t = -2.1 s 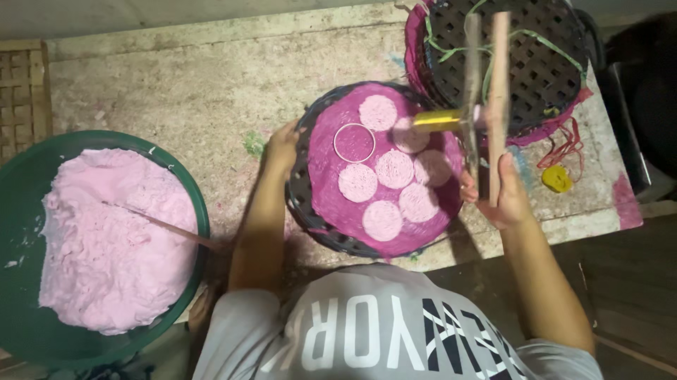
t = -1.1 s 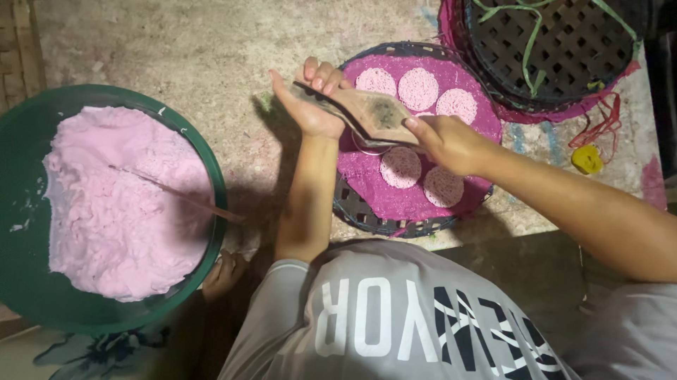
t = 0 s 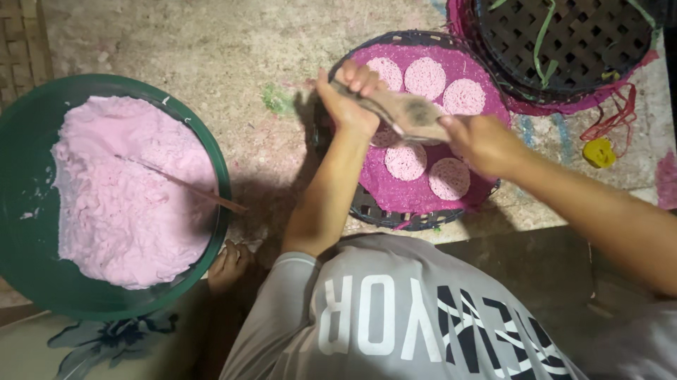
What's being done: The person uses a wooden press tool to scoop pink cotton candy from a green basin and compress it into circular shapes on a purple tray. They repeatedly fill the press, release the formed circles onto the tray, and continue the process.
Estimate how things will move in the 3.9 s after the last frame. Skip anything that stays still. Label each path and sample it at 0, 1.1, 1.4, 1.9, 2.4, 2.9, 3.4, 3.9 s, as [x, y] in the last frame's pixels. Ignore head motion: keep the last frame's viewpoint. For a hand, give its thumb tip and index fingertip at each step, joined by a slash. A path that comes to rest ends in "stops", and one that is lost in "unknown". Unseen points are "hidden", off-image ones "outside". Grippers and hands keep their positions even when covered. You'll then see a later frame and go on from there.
wooden dough press with brass barrel: [407, 114] [442, 291] [437, 222] [429, 112] [350, 92] [127, 119] [45, 172] outside
wooden spatula stick: [185, 185] [185, 185] [185, 185] [185, 185] [185, 185] [185, 185] [204, 183] [102, 130]
left hand: [316, 62]/[348, 74] [463, 272]/[464, 265] [381, 184]/[403, 172] [396, 168]/[403, 157] [370, 129]/[355, 101] [180, 134]/[149, 131] [81, 181]/[51, 185] [35, 173]/[3, 177]
right hand: [448, 119]/[456, 150] [510, 303]/[496, 259] [562, 313]/[568, 286] [567, 142]/[563, 82] [494, 108]/[479, 81] [326, 121]/[260, 95] [173, 153]/[169, 141] [126, 118]/[110, 112]

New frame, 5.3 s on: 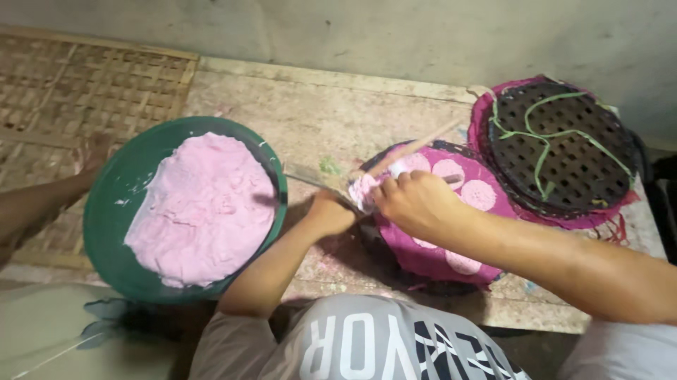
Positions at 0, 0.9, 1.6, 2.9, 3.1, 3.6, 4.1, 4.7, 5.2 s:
wooden dough press with brass barrel: [376, 177] [368, 134] [375, 165] [357, 129] [362, 136] [460, 219] [432, 242] [437, 203] [417, 196]
wooden spatula stick: [407, 187] [407, 181] [461, 189] [380, 201] [303, 210] [247, 215] stops
left hand: [377, 194]/[368, 176] [380, 152]/[362, 121] [378, 187]/[375, 168] [371, 159]/[360, 137] [371, 163]/[367, 152] [420, 256]/[440, 246] [449, 276]/[460, 252] [369, 138]/[405, 131] [357, 140]/[371, 143]
right hand: [393, 203]/[392, 193] [415, 204]/[410, 177] [478, 216]/[469, 201] [394, 218]/[384, 198] [329, 227]/[313, 186] [519, 202]/[530, 151] [443, 261]/[455, 213] [482, 231]/[460, 249] [448, 219]/[450, 252]

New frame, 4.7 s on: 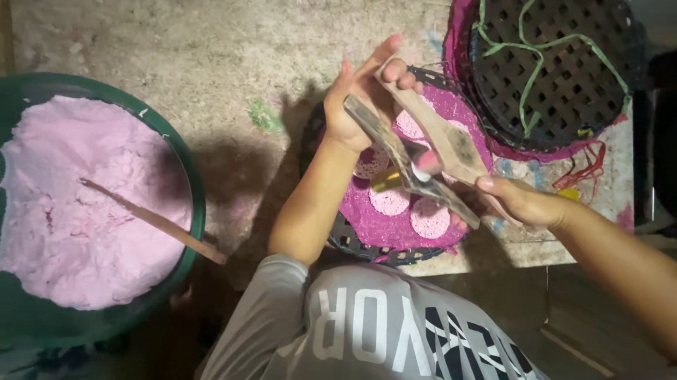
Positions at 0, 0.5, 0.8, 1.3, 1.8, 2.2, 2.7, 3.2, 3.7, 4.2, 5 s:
wooden dough press with brass barrel: [432, 156] [405, 142] [404, 133] [438, 112] [540, 164] [568, 185] [585, 143] [439, 12] [401, 8] [413, 2] [413, 2]
white ring mold: [370, 160] [370, 160] [370, 160] [370, 160] [370, 160] [375, 149] [296, 147] [287, 169] [280, 187] stops
black woven tray with magenta liner and pink discs: [397, 167] [397, 167] [397, 167] [397, 167] [397, 167] [397, 167] [397, 167] [397, 167] [397, 167] [397, 167] [399, 143]
left hand: [337, 64]/[393, 49] [317, 58]/[340, 64] [325, 49]/[361, 50] [344, 154]/[348, 124] [349, 185]/[365, 160] [368, 174]/[366, 112] [307, 170]/[266, 118] [305, 187]/[293, 160] [340, 190]/[352, 165] [346, 180]/[353, 163] [316, 122]/[315, 110]
right hand: [479, 179]/[448, 193] [441, 166]/[437, 198] [443, 160]/[424, 184] [466, 148]/[433, 144] [537, 222]/[485, 179] [557, 239]/[502, 195] [546, 175]/[552, 153] [439, 37]/[480, 2] [410, 43]/[447, 11] [471, 39]/[489, 24] [471, 161]/[482, 146]

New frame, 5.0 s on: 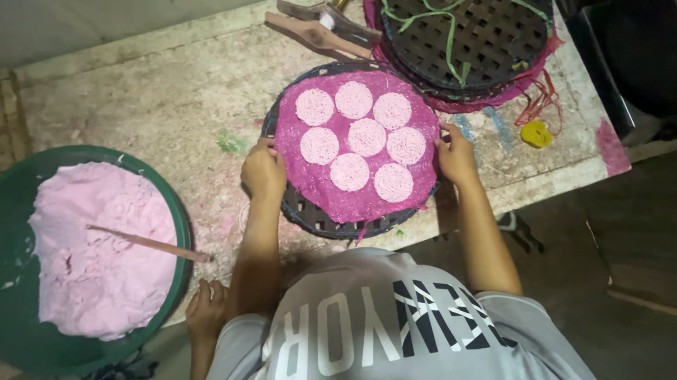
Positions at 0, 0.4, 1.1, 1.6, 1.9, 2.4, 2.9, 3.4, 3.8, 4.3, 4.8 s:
black woven tray with magenta liner and pink discs: [352, 148] [354, 151] [186, 77] [184, 103] [203, 98] stops
black woven tray with green string: [465, 32] [465, 32] [473, 8] [471, 15] [455, 51] [367, 147] [355, 148] [351, 149] [363, 163] stops
round purple mesh liner: hidden hidden hidden hidden hidden hidden hidden [543, 71] [498, 73] [404, 154] [382, 146]
left hand: [277, 153]/[272, 144] [280, 175]/[263, 160] [210, 163]/[175, 170] [210, 161]/[186, 172] [302, 155]/[281, 136] [292, 177]/[286, 160] [275, 181]/[276, 172] [272, 178]/[268, 168] [330, 157]/[296, 130] [330, 156]/[305, 130] [312, 154]/[291, 123]
right hand: [436, 144]/[442, 127] [435, 156]/[438, 144] [495, 58]/[516, 70] [501, 74]/[507, 75] [508, 126]/[520, 111] [457, 170]/[453, 161] [512, 73]/[510, 79] [605, 33]/[607, 34] outside [482, 110]/[482, 112] [465, 128]/[472, 127]

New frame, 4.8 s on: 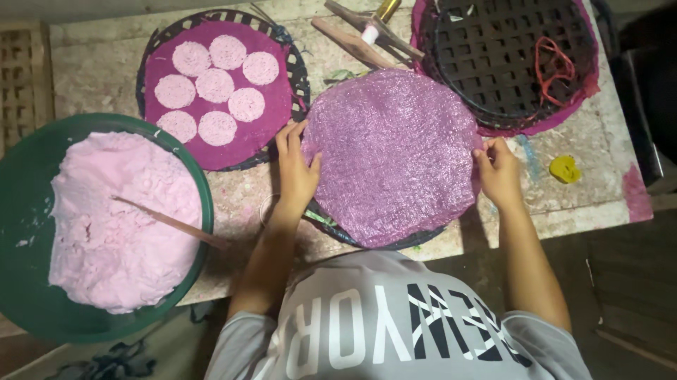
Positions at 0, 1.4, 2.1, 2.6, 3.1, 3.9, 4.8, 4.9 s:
wooden dough press with brass barrel: [368, 35] [406, 75] [345, 165] [348, 159] [341, 168] [335, 147] [458, 137] [461, 138]
round purple mesh liner: [391, 156] [378, 177] stops
left hand: [320, 154]/[304, 120] [319, 179]/[308, 166] [245, 134]/[263, 136] [265, 133]/[278, 134] [260, 132]/[273, 136] [286, 127]/[311, 129] [312, 206]/[317, 183] [315, 210]/[321, 187]
right hand: [477, 150]/[483, 150] [427, 119]/[408, 125] [392, 167]/[409, 201] [382, 169]/[406, 185] [377, 173]/[396, 198] [373, 161]/[376, 174] [477, 178]/[443, 168] [478, 182]/[445, 167]

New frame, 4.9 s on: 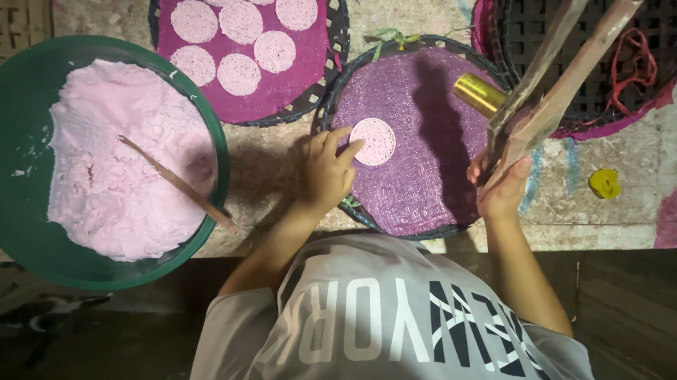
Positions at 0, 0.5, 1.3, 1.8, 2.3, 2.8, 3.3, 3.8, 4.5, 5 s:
wooden dough press with brass barrel: [527, 111] [526, 117] [481, 108] [552, 119] [576, 133] [557, 125] [406, 118] [389, 112] [437, 62] [403, 165]
white ring mold: [372, 141] [375, 138] [390, 132] [390, 132] [390, 132] [371, 134] [373, 131] [373, 131] [373, 131] hidden
black woven tray with green string: [415, 137] [415, 137] [415, 137] [422, 130] [439, 128] [435, 124] stops
round purple mesh liner: [421, 140] [421, 140] [421, 140] [428, 132] [438, 126] stops
left hand: [347, 165]/[358, 141] [375, 165]/[360, 108] [392, 161]/[408, 81] [338, 137]/[333, 119] [357, 142]/[335, 102] [365, 156]/[368, 150] [297, 50]/[340, 64] [292, 59]/[323, 79] [372, 102]/[364, 70] [406, 125]/[422, 72]
right hand: [532, 163]/[494, 142] [528, 170]/[490, 146] [510, 142]/[453, 196] [568, 170]/[490, 166] [585, 184]/[509, 174] [574, 178]/[495, 170] [449, 118]/[450, 157] [424, 117]/[439, 143] [460, 104]/[459, 114] [453, 220]/[463, 158]

